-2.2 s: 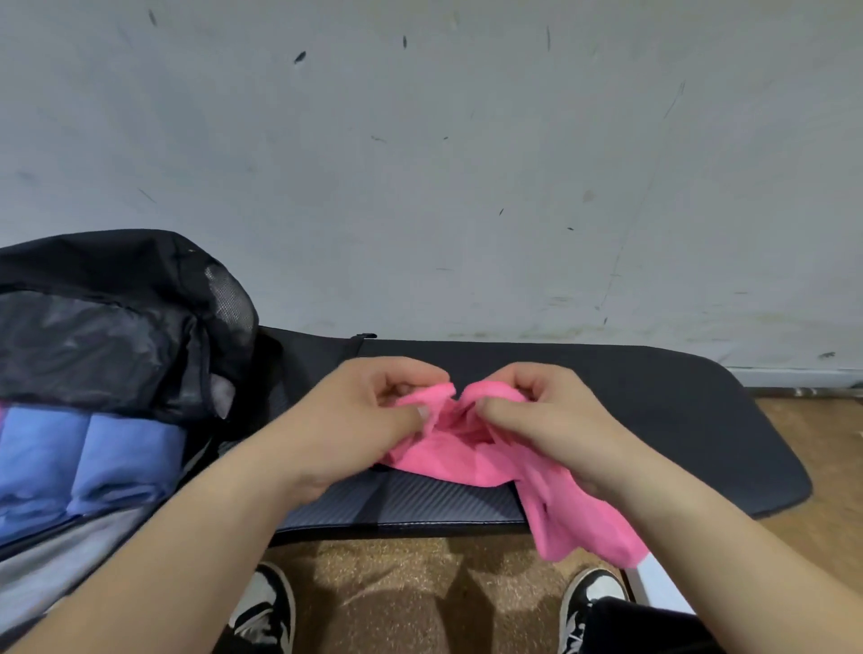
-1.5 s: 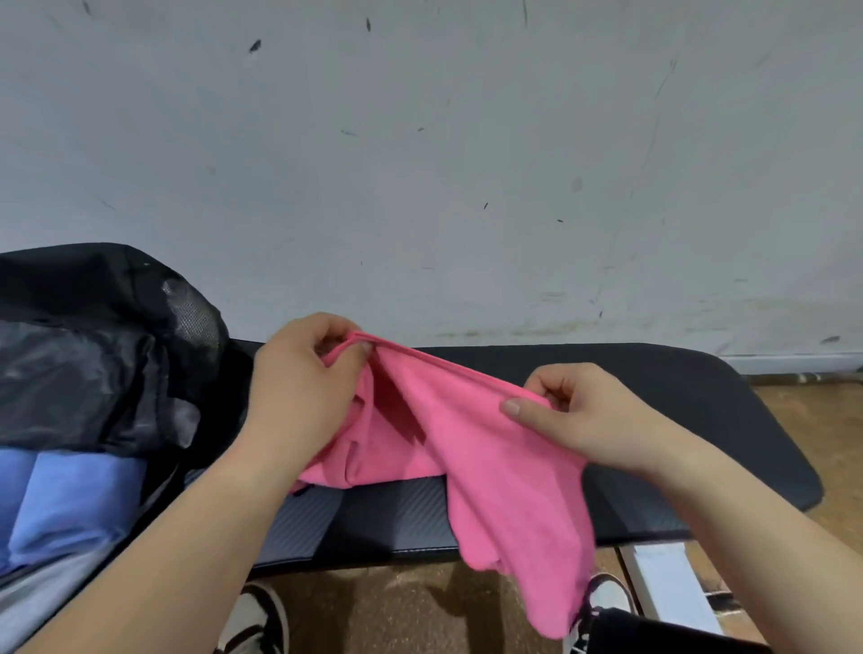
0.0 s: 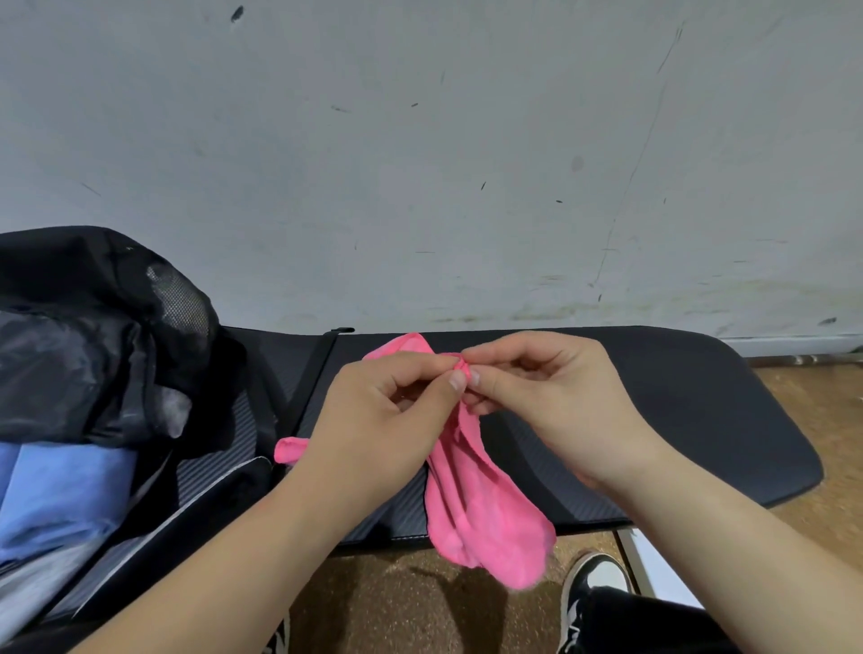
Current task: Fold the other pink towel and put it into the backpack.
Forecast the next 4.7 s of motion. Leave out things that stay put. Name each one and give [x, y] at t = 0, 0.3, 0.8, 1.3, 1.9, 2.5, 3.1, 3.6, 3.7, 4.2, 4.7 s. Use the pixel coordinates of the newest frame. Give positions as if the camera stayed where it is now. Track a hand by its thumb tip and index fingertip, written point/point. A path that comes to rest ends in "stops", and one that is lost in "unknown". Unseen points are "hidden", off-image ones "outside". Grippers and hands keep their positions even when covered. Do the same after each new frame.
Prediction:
pink towel: [465, 479] [468, 480] [459, 497] [380, 528] [421, 526] [453, 488] [440, 417] [432, 426] [434, 427] [434, 400] [439, 403]
left hand: [451, 377]/[467, 362] [465, 382]/[472, 365] [428, 382]/[433, 407] [194, 307]/[232, 326] [191, 371]/[228, 371] [304, 373]/[302, 382] [311, 330]/[309, 334] [333, 340]/[302, 322] [344, 346]/[304, 315] [485, 465]/[491, 449] [478, 457]/[489, 457]
right hand: [472, 378]/[468, 365] [467, 369]/[465, 364] [459, 420]/[448, 376] [509, 483]/[528, 475] [649, 421]/[606, 402] [608, 352]/[591, 371] [555, 312]/[549, 330] [538, 332]/[543, 296] [546, 341]/[556, 298] [556, 475]/[561, 459] [561, 435]/[594, 443]

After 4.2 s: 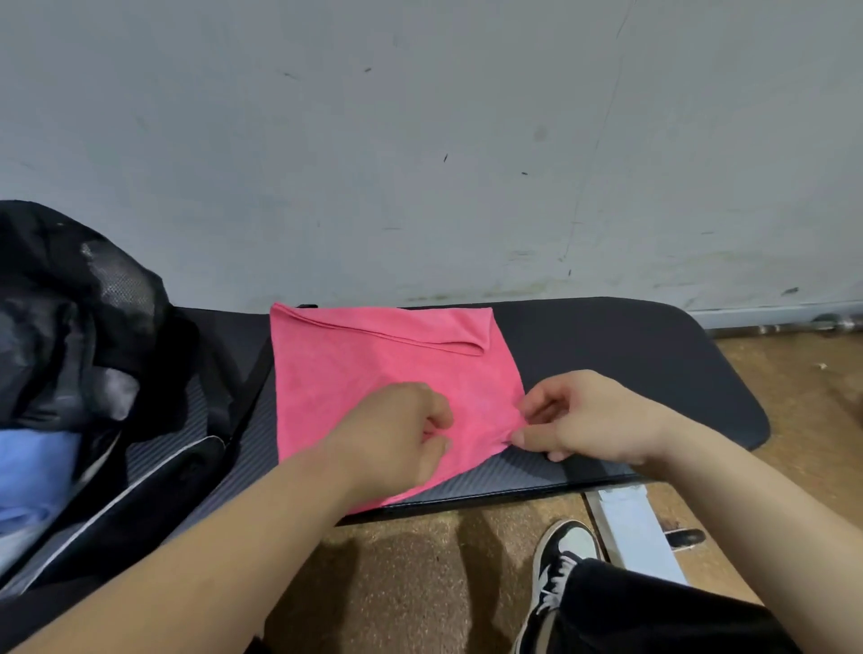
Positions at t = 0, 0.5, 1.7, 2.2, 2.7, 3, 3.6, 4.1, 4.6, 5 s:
pink towel: [391, 373] [396, 376] [400, 407] [394, 427] [406, 419] [402, 419] [410, 427] [409, 455] stops
left hand: [443, 436]/[450, 420] [436, 427]/[447, 428] [313, 484]/[355, 471] [301, 523]/[325, 519] [357, 414]/[354, 423] [354, 374]/[355, 340] [304, 371]/[315, 361] [297, 460]/[304, 452] [317, 473]/[282, 489] [299, 418]/[310, 394]
right hand: [511, 441]/[518, 427] [516, 403]/[548, 409] [548, 459]/[532, 451] [496, 476]/[538, 495] [475, 369]/[495, 366] [480, 338]/[478, 334] [514, 346]/[505, 340] [531, 434]/[525, 435] [489, 444]/[558, 451] [496, 401]/[503, 394]

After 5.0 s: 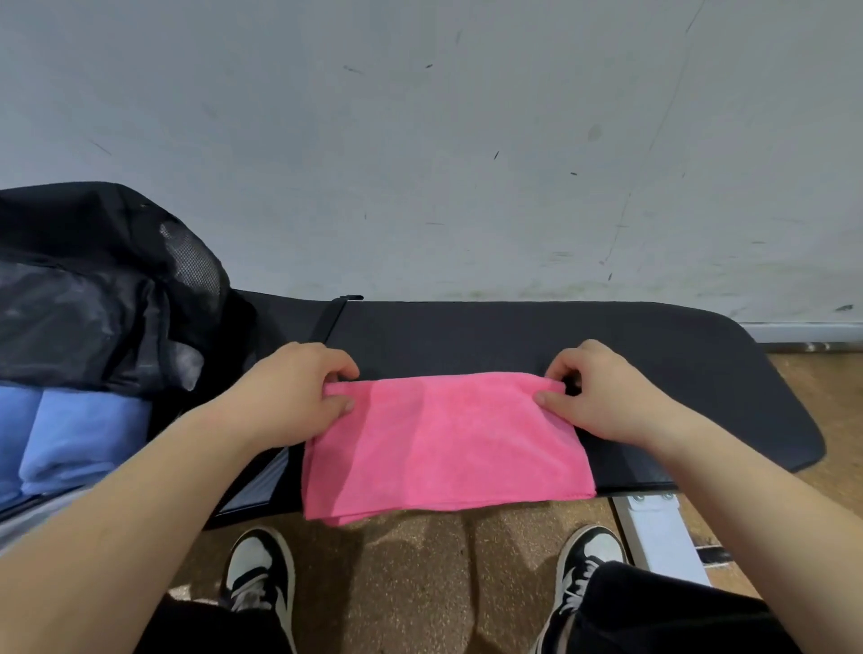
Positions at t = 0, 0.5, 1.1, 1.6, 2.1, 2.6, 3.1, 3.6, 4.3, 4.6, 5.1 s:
pink towel: [448, 445] [444, 388] [456, 369] [456, 373] [433, 356] [448, 380] [464, 405] [440, 400] [426, 368] [413, 347] [362, 333]
left hand: [349, 401]/[359, 379] [337, 377]/[316, 368] [386, 293]/[381, 298] [443, 305]/[459, 296] [418, 311]/[432, 283] [394, 330]/[409, 327] [455, 380]/[428, 307] [408, 376]/[391, 366] [408, 340]/[417, 332] [401, 325]/[407, 319] [332, 317]/[344, 302]
right hand: [540, 399]/[547, 392] [576, 363]/[556, 362] [559, 297]/[561, 316] [468, 293]/[470, 324] [482, 288]/[484, 276] [474, 330]/[464, 331] [475, 354]/[453, 339] [452, 388]/[466, 365] [435, 349]/[421, 332] [428, 345]/[412, 337] [391, 375]/[361, 268]

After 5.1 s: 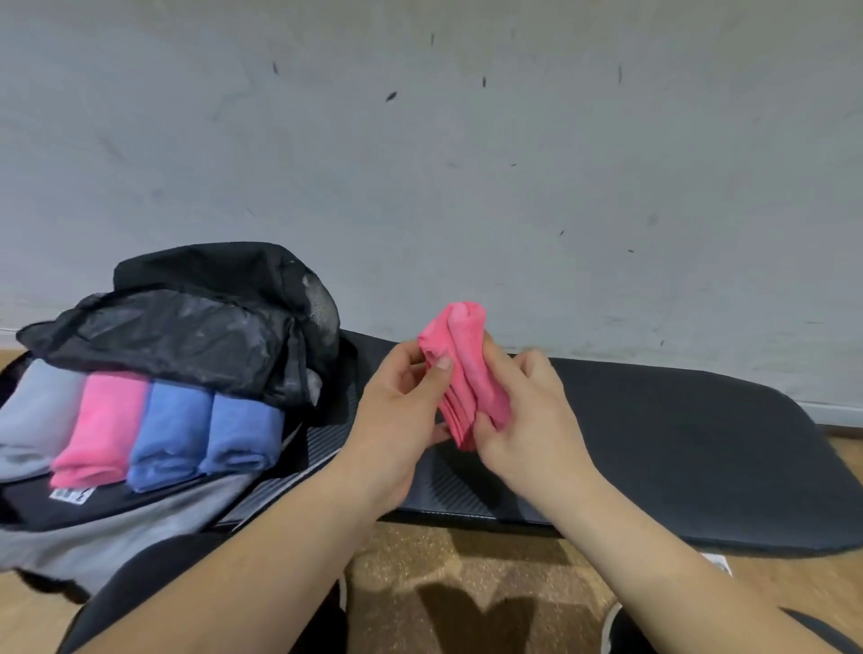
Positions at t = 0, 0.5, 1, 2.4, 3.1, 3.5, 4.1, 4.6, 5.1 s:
pink towel: [465, 373] [347, 363] [174, 387] [118, 441] [58, 409] stops
rolled blue towel: [244, 434] [244, 434] [244, 434] [244, 434] [232, 375] [260, 359] [264, 353] [229, 352] [229, 352]
rolled blue towel: [171, 434] [171, 434] [171, 434] [171, 434] [171, 434] [171, 434] [171, 434] [172, 390] [183, 360]
black and gray backpack: [175, 371] [175, 371] [175, 371] [176, 385] [170, 363] [170, 355] [170, 354] [162, 375] [155, 367]
left hand: [447, 360]/[456, 348] [370, 388]/[356, 342] [129, 381]/[118, 344] [86, 396]/[83, 405] [232, 418]/[236, 406] [270, 370]/[243, 361] [256, 361]/[248, 368] [203, 448]/[151, 447] [165, 411]/[182, 404]
right hand: [483, 409]/[471, 325] [383, 447]/[324, 386] [234, 369]/[203, 350] [220, 393]/[232, 355] [240, 291]/[245, 309] [245, 285]/[248, 301] [248, 279]/[257, 295] [230, 360]/[232, 339] [169, 288]/[193, 293]

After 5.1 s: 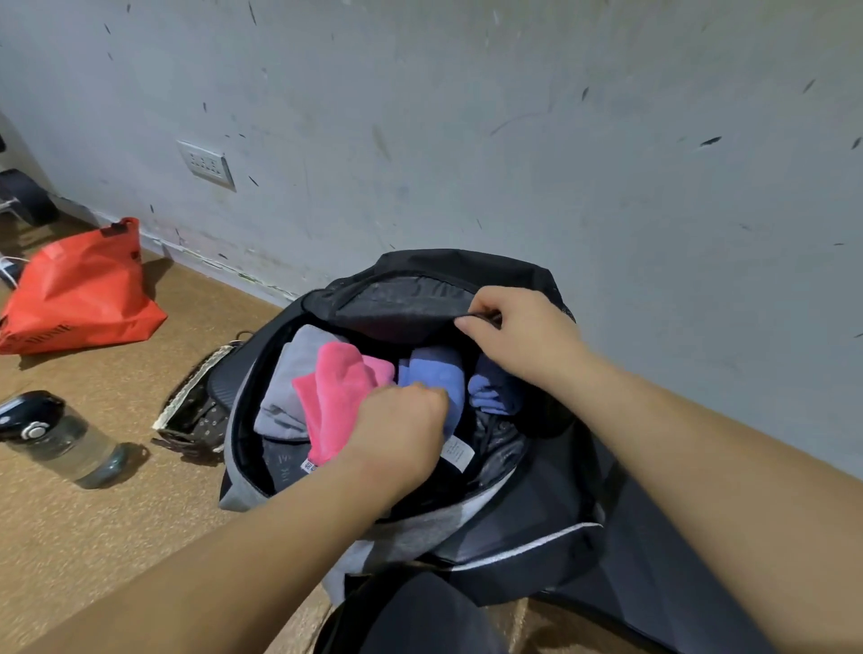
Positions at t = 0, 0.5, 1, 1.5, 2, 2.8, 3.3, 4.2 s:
pink towel: [337, 398] [337, 398] [337, 398] [369, 434] [460, 443] [444, 453] stops
rolled pink towel: [379, 371] [379, 371] [379, 371] [379, 371] [379, 371] [361, 383] [407, 352] [407, 359]
rolled blue towel: [434, 378] [458, 371] [442, 379] stops
rolled gray towel: [287, 384] [287, 384] [287, 384] [287, 384] [287, 384] [287, 384] [287, 384] [335, 336]
black and gray backpack: [411, 378] [412, 377] [418, 384] [404, 396] [409, 394] [400, 398] [410, 392] [404, 391]
left hand: [417, 427]/[429, 424] [453, 399]/[435, 376] [421, 383]/[424, 365] [378, 404]/[331, 379] [469, 437]/[449, 401] [351, 421]/[347, 418] [403, 367]/[399, 360] [340, 355]/[325, 324]
right hand: [464, 316]/[480, 325] [466, 306]/[484, 324] [474, 305]/[490, 328] [464, 325]/[480, 350] [466, 325]/[480, 349] [415, 315]/[426, 315] [433, 287]/[436, 293] [396, 274]/[403, 280]

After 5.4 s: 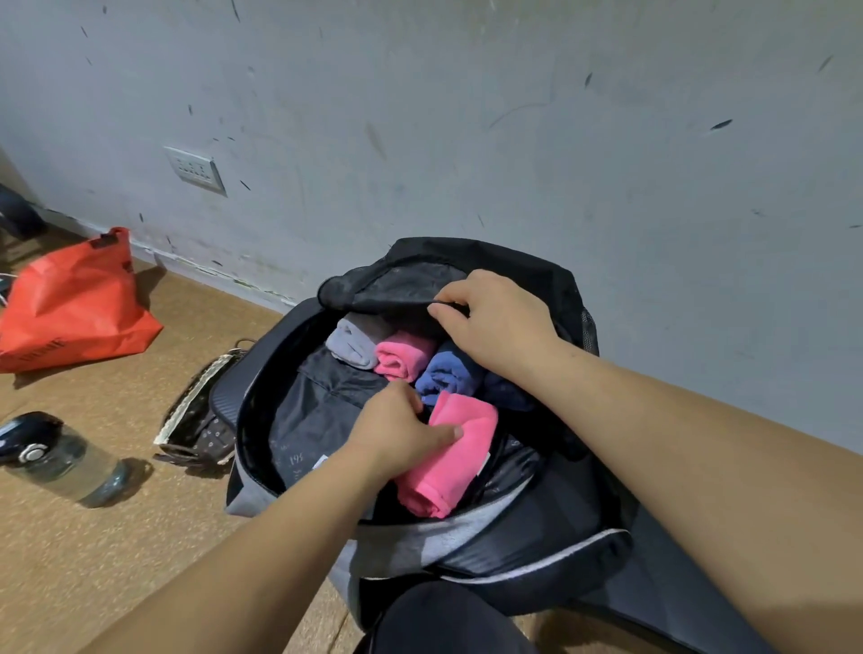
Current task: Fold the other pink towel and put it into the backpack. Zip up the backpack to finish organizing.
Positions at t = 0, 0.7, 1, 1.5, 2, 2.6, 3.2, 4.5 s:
pink towel: [448, 456] [421, 439] [431, 443] [426, 428] [461, 421] [423, 413] hidden hidden
black and gray backpack: [425, 398] [450, 412] [459, 411] [462, 414] [466, 409] [461, 409] [463, 432] [450, 425]
left hand: [458, 428]/[419, 416] [429, 405]/[405, 410] [419, 427]/[412, 428] [401, 402]/[354, 449] [433, 422]/[444, 408] [359, 376]/[382, 362] [301, 342]/[328, 295] [319, 359]/[349, 339]
right hand: [433, 299]/[431, 302] [482, 331]/[484, 334] [481, 338]/[477, 340] [473, 346]/[469, 345] [468, 346]/[464, 351] [533, 338]/[556, 312] [494, 546]/[485, 514] [365, 372]/[367, 356]

